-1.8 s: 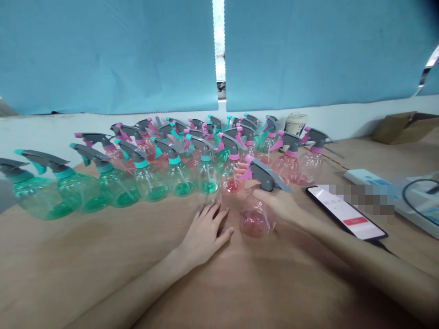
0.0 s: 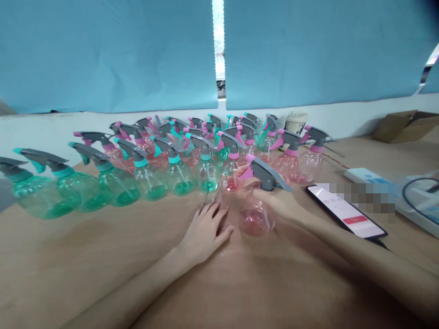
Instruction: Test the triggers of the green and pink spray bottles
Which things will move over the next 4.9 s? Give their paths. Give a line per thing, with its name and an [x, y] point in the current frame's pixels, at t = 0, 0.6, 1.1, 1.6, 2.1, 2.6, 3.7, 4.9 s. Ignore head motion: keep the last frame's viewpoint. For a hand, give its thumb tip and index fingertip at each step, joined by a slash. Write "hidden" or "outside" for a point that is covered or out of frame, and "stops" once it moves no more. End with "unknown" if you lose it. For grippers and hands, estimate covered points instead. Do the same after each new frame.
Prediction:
right hand: [255, 192]/[253, 191] [253, 190]/[262, 192] unknown

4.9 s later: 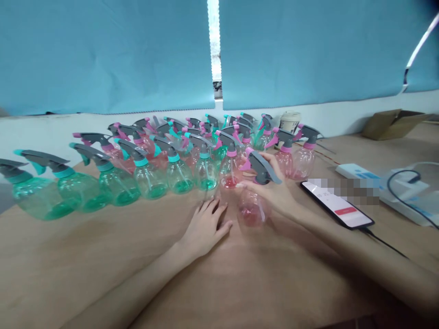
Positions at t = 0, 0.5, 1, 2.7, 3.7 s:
pink spray bottle with grey trigger head: [254, 196] [264, 196] [273, 173] [262, 156] [262, 156]
pink spray bottle with grey trigger head: [283, 158] [283, 158] [283, 158] [281, 157] [261, 211]
left hand: [230, 223]/[228, 206] [231, 220]/[228, 205] [256, 215]/[256, 203] [275, 204]/[276, 195] [267, 236]/[253, 194]
right hand: [243, 184]/[250, 158] [254, 200]/[258, 185] [262, 171]/[274, 166] [279, 156]/[288, 146] [260, 226]/[263, 199]

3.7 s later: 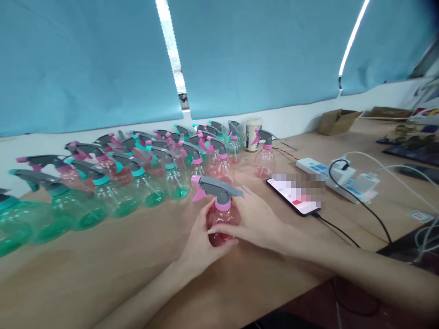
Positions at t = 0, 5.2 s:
pink spray bottle with grey trigger head: [222, 216] [214, 210]
left hand: [231, 239]/[215, 201] [202, 244]/[201, 224]
right hand: [214, 230]/[222, 204] [207, 200]/[199, 193]

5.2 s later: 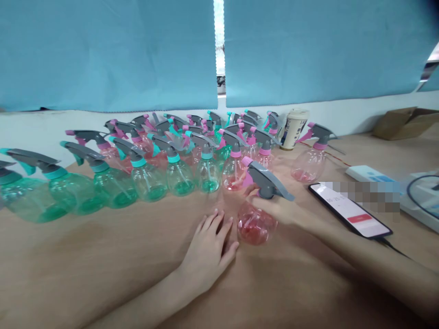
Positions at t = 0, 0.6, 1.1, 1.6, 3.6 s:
right hand: [251, 198]/[243, 188] [250, 199]/[237, 173] [249, 198]/[238, 174] [250, 198]/[240, 177] [251, 197]/[240, 173]

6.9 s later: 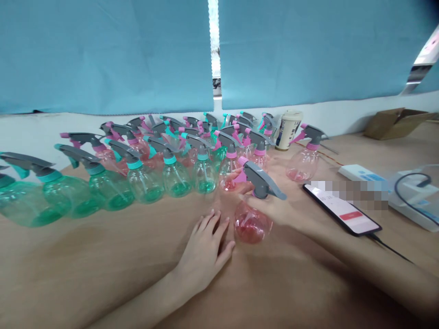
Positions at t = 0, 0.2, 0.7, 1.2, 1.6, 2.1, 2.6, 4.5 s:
pink spray bottle with grey trigger head: hidden [254, 209] [253, 209] [254, 209] [254, 209] [254, 209] [255, 211] [298, 172]

